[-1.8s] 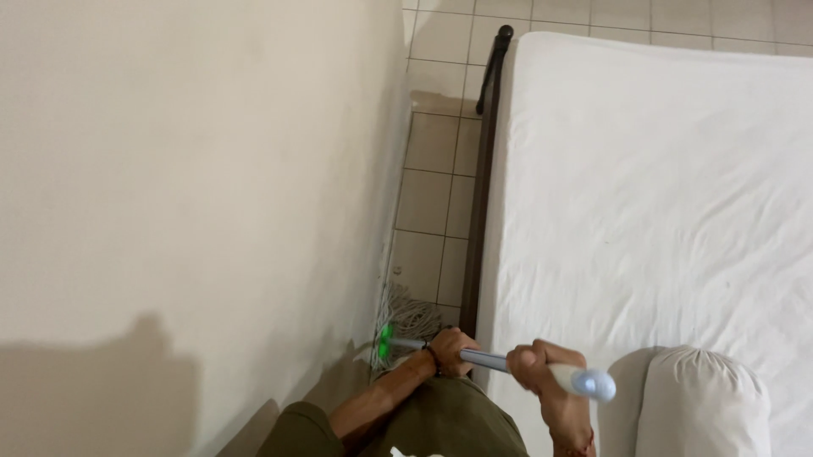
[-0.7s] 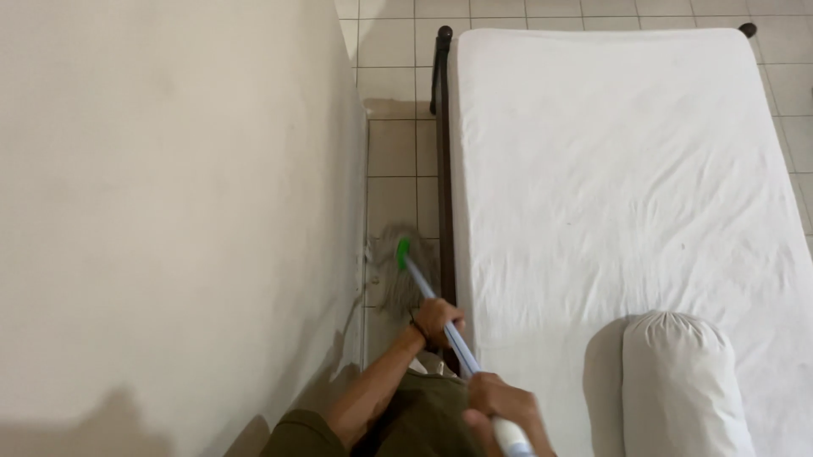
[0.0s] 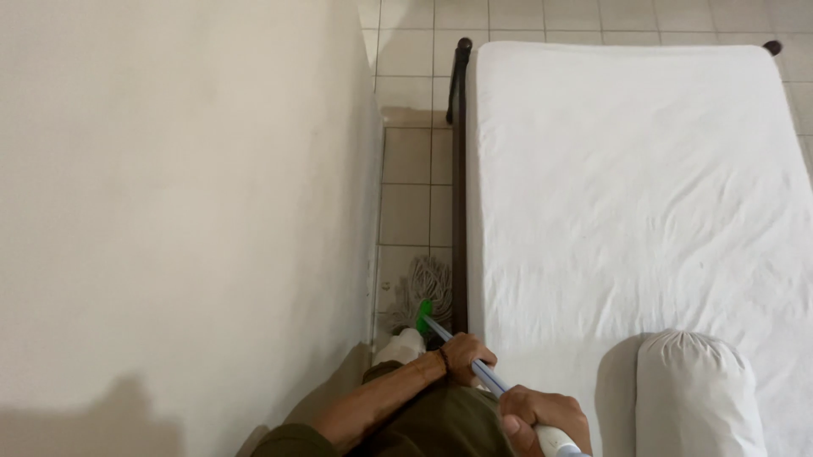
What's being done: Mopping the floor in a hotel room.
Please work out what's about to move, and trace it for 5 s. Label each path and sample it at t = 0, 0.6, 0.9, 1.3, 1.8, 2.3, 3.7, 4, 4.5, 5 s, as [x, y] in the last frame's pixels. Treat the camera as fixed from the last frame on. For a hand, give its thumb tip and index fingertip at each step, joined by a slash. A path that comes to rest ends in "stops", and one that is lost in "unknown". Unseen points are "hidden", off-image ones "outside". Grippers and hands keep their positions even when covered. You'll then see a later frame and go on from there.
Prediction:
string mop with pale blue handle and green clamp: [442, 333] [434, 261] [437, 310] [444, 237] [422, 310] [423, 217] [411, 296] [411, 215] [384, 281] [394, 201]
left hand: [481, 372]/[480, 370] [464, 317]/[464, 316] [467, 363]/[473, 359] [469, 290]/[465, 291] [472, 356]/[464, 355] [457, 272]/[451, 270] [453, 334]/[450, 337] [444, 269]/[439, 270] [450, 302]/[443, 305] [427, 254]/[422, 254]
right hand: [503, 415]/[528, 440] [457, 366]/[468, 384] [455, 370]/[477, 399] [436, 348]/[450, 364] [468, 336]/[476, 366] [440, 320]/[449, 339] [443, 330]/[452, 354] [397, 327]/[420, 344] [495, 288]/[504, 315] [401, 307]/[414, 318]

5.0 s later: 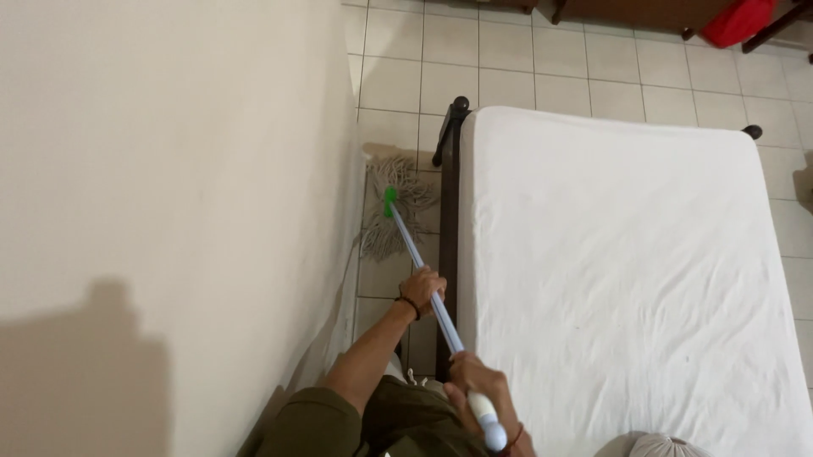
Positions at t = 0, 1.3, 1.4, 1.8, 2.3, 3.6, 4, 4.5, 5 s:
string mop with pale blue handle and green clamp: [413, 251] [441, 295] [440, 285] [439, 259] [411, 294] [385, 211] [369, 308] [377, 232] [367, 308]
left hand: [442, 297]/[438, 298] [450, 317]/[442, 320] [452, 315]/[442, 321] [456, 301]/[447, 308] [469, 340]/[448, 346] [435, 263]/[422, 271] [439, 330]/[428, 332] [425, 281]/[416, 284] [440, 328]/[430, 331]
right hand: [445, 385]/[461, 396] [401, 371]/[412, 379] [406, 380]/[421, 388] [416, 376]/[428, 379] [462, 401]/[472, 413] [425, 306]/[434, 322] [463, 311]/[477, 327] [410, 315]/[428, 330] [463, 315]/[474, 335]

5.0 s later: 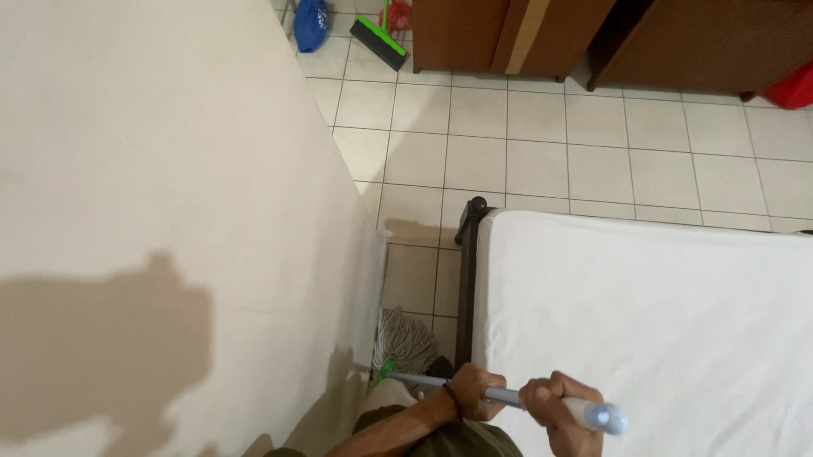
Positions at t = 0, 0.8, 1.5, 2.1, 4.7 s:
string mop with pale blue handle and green clamp: [429, 381] [462, 339] [444, 269] [442, 228] [437, 152]
left hand: [506, 397]/[495, 398] [522, 381]/[520, 379] [472, 316]/[466, 318] [487, 260]/[473, 271] [487, 181]/[486, 179]
right hand: [536, 395]/[551, 418] [548, 398]/[549, 411] [459, 406]/[482, 400] [480, 310]/[505, 320] unknown

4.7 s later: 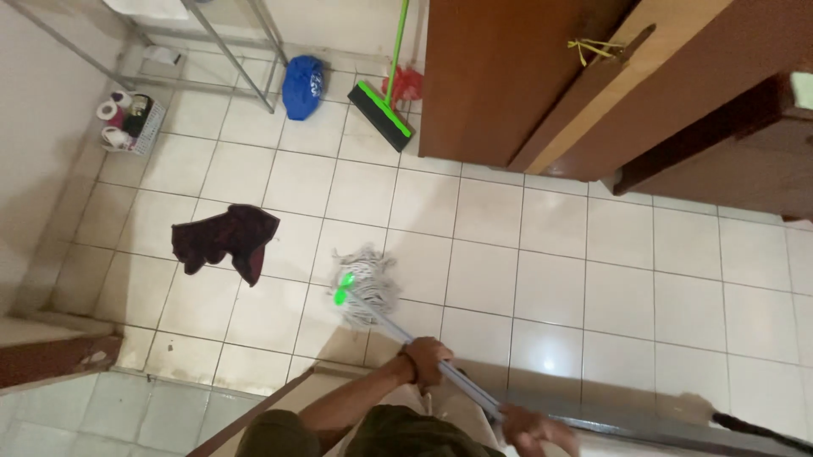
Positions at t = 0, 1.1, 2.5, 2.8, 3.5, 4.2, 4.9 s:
string mop with pale blue handle and green clamp: [391, 328] [378, 298] [447, 324] [525, 307] [429, 299] [384, 290] [454, 261]
left hand: [447, 374]/[446, 370] [431, 341]/[434, 336] [497, 374]/[499, 368] [548, 362]/[546, 357] [486, 348]/[479, 341] [438, 336]/[436, 328] [486, 330]/[490, 323]

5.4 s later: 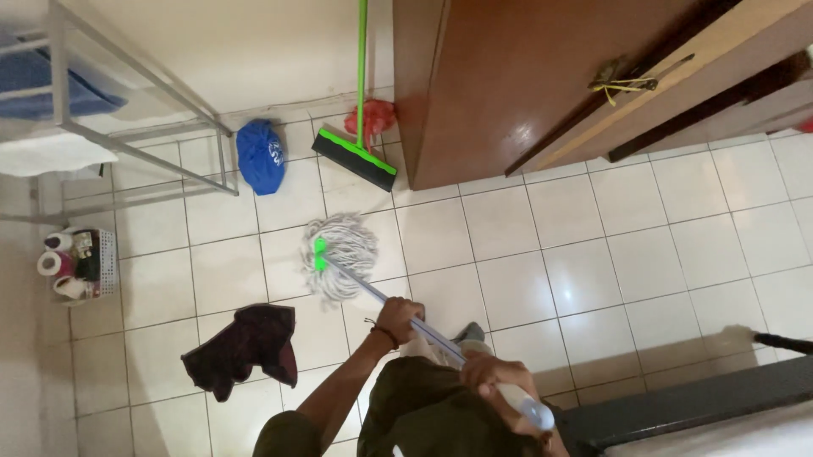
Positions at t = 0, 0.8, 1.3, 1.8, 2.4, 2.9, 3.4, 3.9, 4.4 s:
string mop with pale blue handle and green clamp: [368, 288] [475, 268] [408, 275] [548, 250] [544, 240] [379, 285] [501, 251] [364, 286] [456, 273]
left hand: [424, 326]/[421, 323] [492, 319]/[501, 323] [439, 320]/[446, 320] [550, 308]/[561, 309] [569, 285]/[574, 281] [432, 320]/[435, 319] [524, 316]/[510, 314] [415, 322]/[419, 320] [496, 331]/[482, 333]
right hand: [482, 386]/[487, 398] [534, 419]/[539, 427] [520, 377]/[521, 385] [573, 401]/[573, 403] [695, 334]/[667, 345] [528, 342]/[520, 362] [534, 414]/[524, 435] [503, 346]/[488, 361] [520, 426]/[516, 437]

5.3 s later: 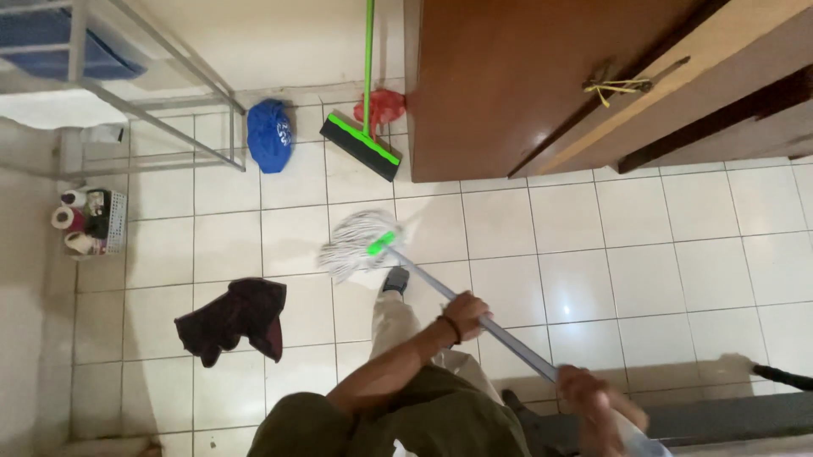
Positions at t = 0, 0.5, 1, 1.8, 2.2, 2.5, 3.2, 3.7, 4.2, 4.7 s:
string mop with pale blue handle and green clamp: [436, 284] [455, 293] [387, 286] [456, 295] [586, 290] [681, 256] [582, 254] [731, 229] [657, 251] [707, 304]
left hand: [485, 320]/[479, 326] [497, 338]/[489, 344] [434, 318]/[438, 318] [485, 342]/[480, 341] [576, 341]/[577, 344] [644, 316]/[640, 316] [570, 303]/[568, 303] [675, 288]/[675, 290] [617, 301]/[622, 302] [649, 355]/[647, 359]
right hand: [583, 404]/[582, 421] [575, 402]/[574, 410] [533, 367]/[517, 381] [634, 392]/[616, 411] [749, 433]/[733, 453] [732, 382]/[730, 402] [734, 357]/[713, 378] outside/[807, 350] [801, 362]/[780, 390] [701, 420]/[683, 414]

